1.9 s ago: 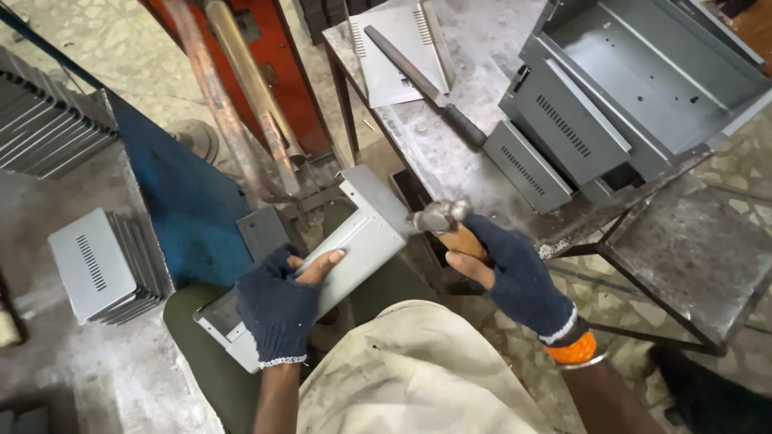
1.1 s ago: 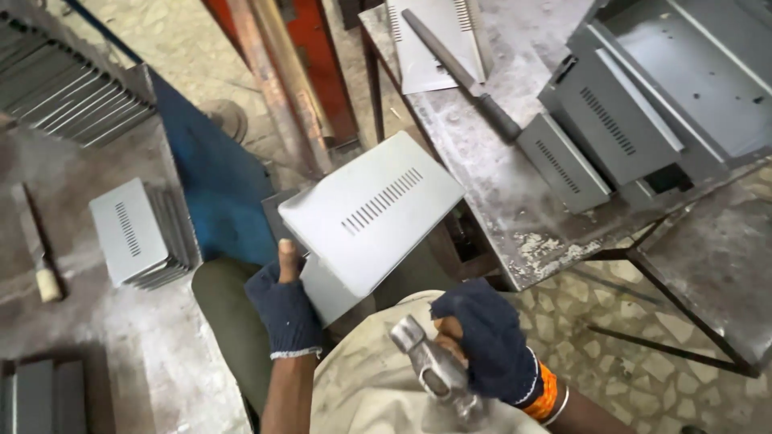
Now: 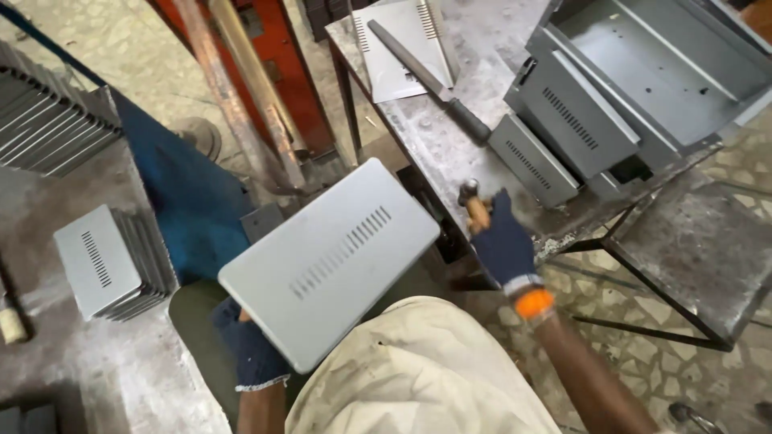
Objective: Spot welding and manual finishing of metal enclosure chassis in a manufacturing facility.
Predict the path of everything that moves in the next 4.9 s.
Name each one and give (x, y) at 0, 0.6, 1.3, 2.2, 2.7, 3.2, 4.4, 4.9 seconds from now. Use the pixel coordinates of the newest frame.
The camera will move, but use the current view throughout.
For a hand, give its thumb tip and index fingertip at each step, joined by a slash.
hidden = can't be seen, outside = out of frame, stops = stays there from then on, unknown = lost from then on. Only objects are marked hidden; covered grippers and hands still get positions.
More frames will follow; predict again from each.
ball-peen hammer with wooden handle: (479, 215) (477, 186) (477, 186) (477, 186) (477, 186) (477, 186) (471, 200) (479, 205)
grey vented metal chassis: (328, 268) (352, 283) outside (673, 41) (673, 41) (702, 10) (700, 29) (686, 27)
grey vented metal chassis: (633, 84) (633, 84) (633, 84) (633, 84) (633, 84) (657, 57) (632, 98) (611, 108)
grey vented metal chassis: (534, 162) (534, 162) (534, 162) (534, 162) (531, 161) (549, 134) (554, 137) (546, 142)
left hand: (255, 294)/(268, 303) (355, 269)/(349, 300) (459, 314)/(457, 295) (498, 232)/(495, 194) (502, 235)/(524, 185) (509, 223)/(518, 178) (491, 242)/(494, 203) (477, 237)/(473, 199)
right hand: (467, 219)/(489, 200) (485, 208)/(451, 202) outside/(721, 29) (537, 210)/(571, 196) (529, 184)/(555, 189) (564, 157)/(584, 161) (602, 146)/(603, 156) (548, 171)/(571, 168)

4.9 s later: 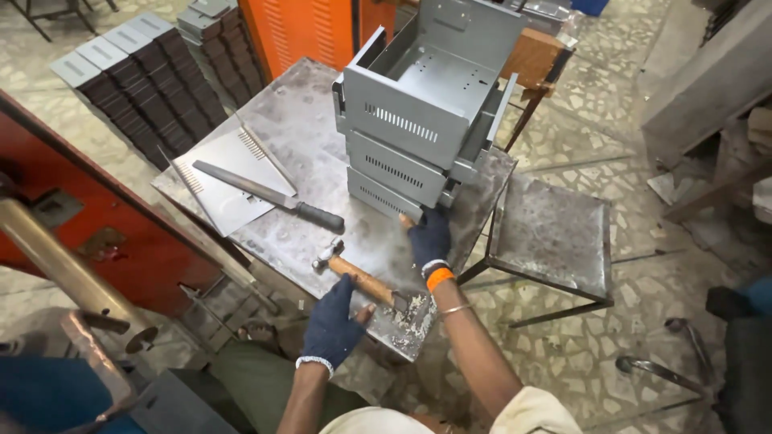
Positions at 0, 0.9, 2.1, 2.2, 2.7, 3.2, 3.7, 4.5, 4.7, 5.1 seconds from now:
long flat file with black handle: (270, 195) (270, 195) (132, 402) (154, 381) (151, 399) (184, 428) outside (147, 407) outside (117, 371)
grey vented metal chassis: (434, 82) (412, 108) stops
left hand: (368, 311)/(348, 277) (348, 293)/(330, 264) (8, 350)/(26, 325) (22, 350)/(25, 326) (22, 355)/(21, 332) (48, 364)/(86, 333) (23, 390)/(74, 350) outside/(9, 310) (6, 384)/(51, 339) outside
right hand: (403, 220)/(420, 208) (391, 254)/(395, 239) outside/(191, 412) outside/(204, 406) outside/(211, 415) outside outside outside outside outside/(153, 405)

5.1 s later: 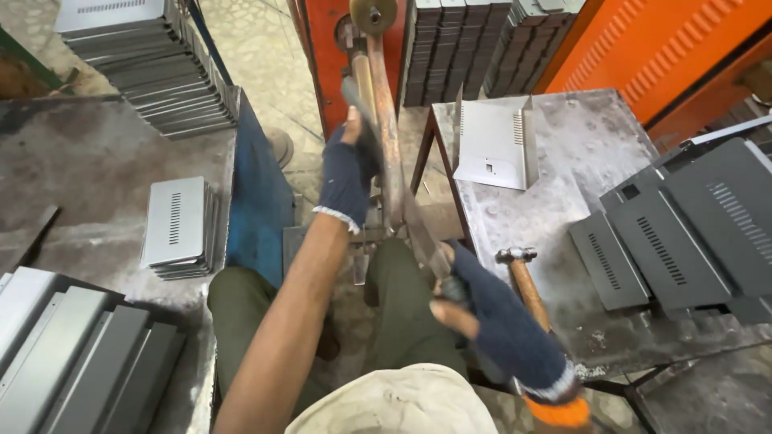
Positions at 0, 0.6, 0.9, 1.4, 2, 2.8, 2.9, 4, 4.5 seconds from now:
long flat file with black handle: (408, 211) (371, 215) (404, 249) (421, 303) (407, 252) (476, 161) (475, 157) (462, 175) (462, 175)
grey chassis body with mounting holes: (22, 307) (22, 307) (22, 307) (22, 307) (22, 307) hidden hidden outside outside
left hand: (353, 115)/(373, 122) (300, 152)/(301, 133) (357, 137)/(367, 138) (398, 196)/(423, 199) (381, 147)/(401, 143) (340, 184)/(325, 173) (331, 183)/(323, 176) (108, 279)/(50, 266) (51, 372)/outside
right hand: (439, 311)/(427, 250) (457, 308)/(438, 245) (424, 331)/(420, 285) (430, 374)/(411, 354) (416, 307)/(395, 290) (473, 194)/(481, 180) (474, 192)/(481, 178) (389, 246)/(391, 249) (256, 301)/(256, 294)

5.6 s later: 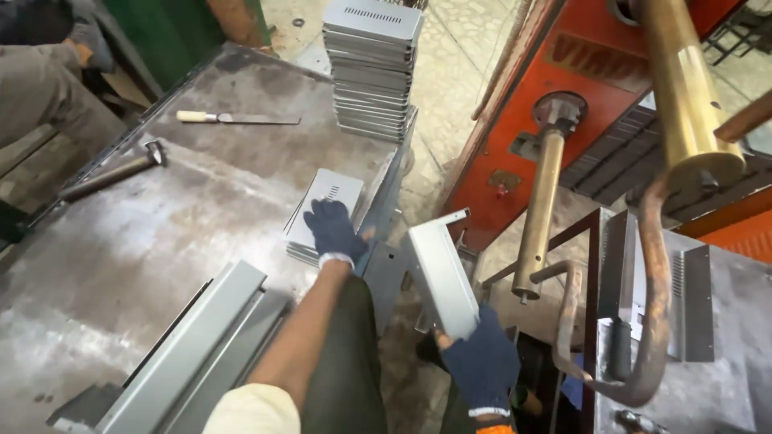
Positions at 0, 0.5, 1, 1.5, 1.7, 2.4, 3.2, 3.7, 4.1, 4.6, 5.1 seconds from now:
grey chassis body with mounting holes: (444, 283) (449, 292) (731, 304) outside outside outside outside outside outside outside outside
small grey vented side panel: (328, 203) (334, 175) (401, 308) (446, 330) (458, 351) (504, 373) (562, 321) (567, 324) (556, 313) (545, 302) outside
left hand: (362, 219)/(336, 200) (289, 182)/(299, 177) (407, 306)/(435, 311) (444, 328)/(494, 363) (441, 330)/(496, 365) (516, 344)/(514, 351) outside/(547, 309) (593, 428)/(552, 295) (585, 422)/(546, 289) (547, 358)/(535, 288) (577, 387)/(595, 358)
right hand: (444, 336)/(475, 313) (438, 336)/(474, 317) (587, 412)/(587, 397) outside outside outside/(607, 427) (658, 396)/(656, 382) (676, 396)/(668, 376) (664, 402)/(643, 364) (671, 391)/(664, 367) (708, 419)/(680, 395)

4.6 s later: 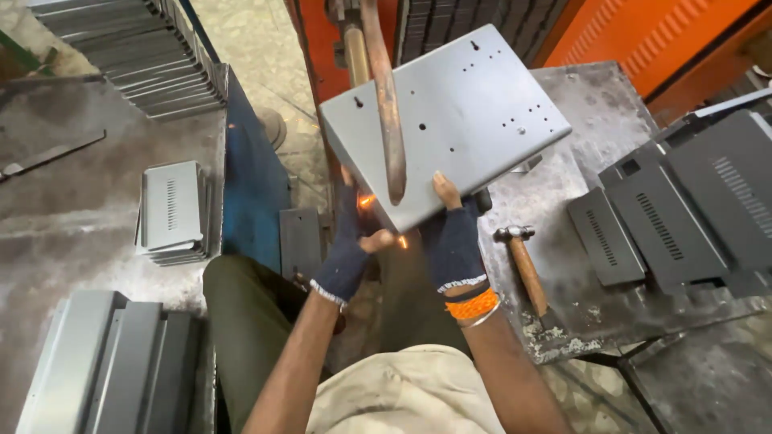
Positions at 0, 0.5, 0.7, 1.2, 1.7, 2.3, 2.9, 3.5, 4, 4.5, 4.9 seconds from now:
grey chassis body with mounting holes: (446, 127) (427, 152) (434, 148) (434, 144) (434, 141) (432, 136) (434, 128) (436, 134) (391, 146) (357, 143) (414, 160)
small grey vented side panel: (356, 175) (423, 244) (430, 238) (429, 235) (429, 237) (425, 233) (444, 219) (440, 227) (395, 240) (346, 238) (403, 244)
left hand: (372, 217)/(346, 169) (348, 215)/(360, 187) (358, 206)/(374, 188) (353, 202)/(372, 186) (355, 205)/(372, 197) (351, 202)/(370, 191) (407, 223)/(377, 182) (390, 220)/(347, 177) (347, 231)/(319, 192) (287, 221)/(276, 196) (358, 229)/(322, 202)
right hand: (444, 184)/(443, 171) (481, 190)/(465, 185) (496, 173)/(481, 163) (496, 178)/(486, 168) (485, 188)/(475, 178) (489, 166)/(478, 163) (500, 140)/(490, 139) (503, 158)/(484, 160) (451, 177)/(436, 172) (412, 178)/(401, 173) (466, 195)/(456, 184)

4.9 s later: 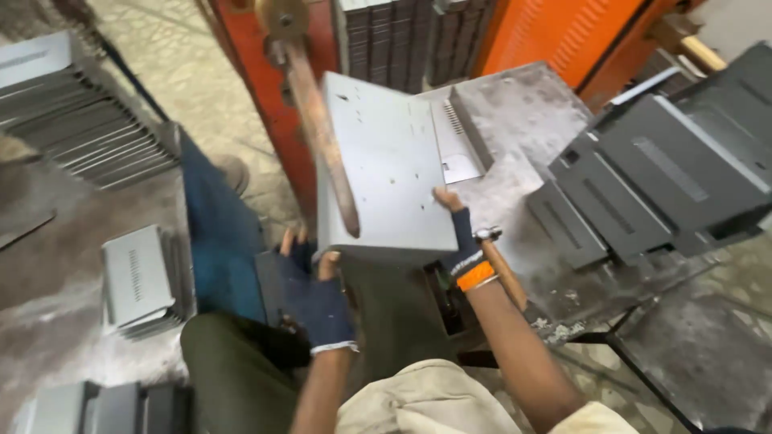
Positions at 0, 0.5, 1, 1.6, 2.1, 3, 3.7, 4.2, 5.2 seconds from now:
ball-peen hammer with wooden handle: (505, 275) (505, 275) (505, 275) (505, 275) (505, 275) hidden hidden outside (489, 249)
grey chassis body with mounting holes: (384, 175) (394, 243) (415, 187) (421, 191) (418, 174) (414, 271) (434, 268) (420, 261) (322, 290)
small grey vented side panel: (386, 257) (340, 252) (343, 239) (346, 243) (339, 228) (344, 298) (435, 253) (427, 241) (409, 269)
left hand: (337, 250)/(297, 230) (353, 221)/(327, 196) (358, 237)/(327, 193) (360, 247)/(331, 202) (354, 225)/(324, 182) (260, 276)/(295, 247) (349, 277)/(360, 280) (353, 279)/(367, 300) (319, 248)/(319, 291)
right hand: (439, 201)/(428, 191) (374, 194)/(386, 202) (380, 184)/(399, 183) (380, 190)/(399, 194) (381, 176)/(395, 175) (397, 229)/(411, 252) (506, 268)/(512, 268) (425, 370)/(436, 336) (485, 250)/(495, 224)

